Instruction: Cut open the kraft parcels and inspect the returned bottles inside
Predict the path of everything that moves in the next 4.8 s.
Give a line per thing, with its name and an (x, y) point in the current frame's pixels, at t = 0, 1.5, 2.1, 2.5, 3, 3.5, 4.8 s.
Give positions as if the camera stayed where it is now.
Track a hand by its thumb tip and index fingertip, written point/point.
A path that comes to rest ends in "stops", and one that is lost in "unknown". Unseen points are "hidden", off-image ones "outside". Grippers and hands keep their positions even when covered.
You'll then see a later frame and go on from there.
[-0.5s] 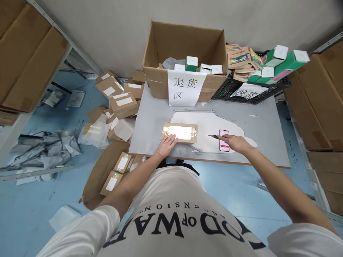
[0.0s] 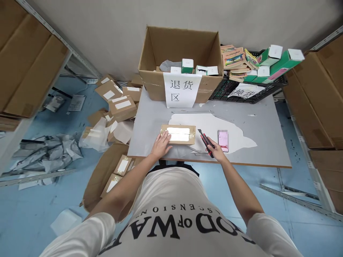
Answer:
taped kraft parcel with white label: (178, 135) (178, 135) (178, 135) (178, 135) (179, 132) (178, 129) (177, 128)
red and black utility knife: (206, 143) (204, 150) (208, 156) (204, 143) (199, 133) (191, 113) (190, 132)
left hand: (171, 146)/(171, 135) (173, 145)/(179, 139) (173, 145)/(179, 139) (156, 128)/(158, 125) (149, 126)/(163, 127) (150, 143)/(166, 139) (158, 120)/(170, 122)
right hand: (207, 145)/(208, 137) (204, 152)/(204, 143) (207, 157)/(209, 149) (204, 144)/(204, 141) (199, 134)/(200, 132) (190, 113)/(190, 111) (191, 133)/(190, 128)

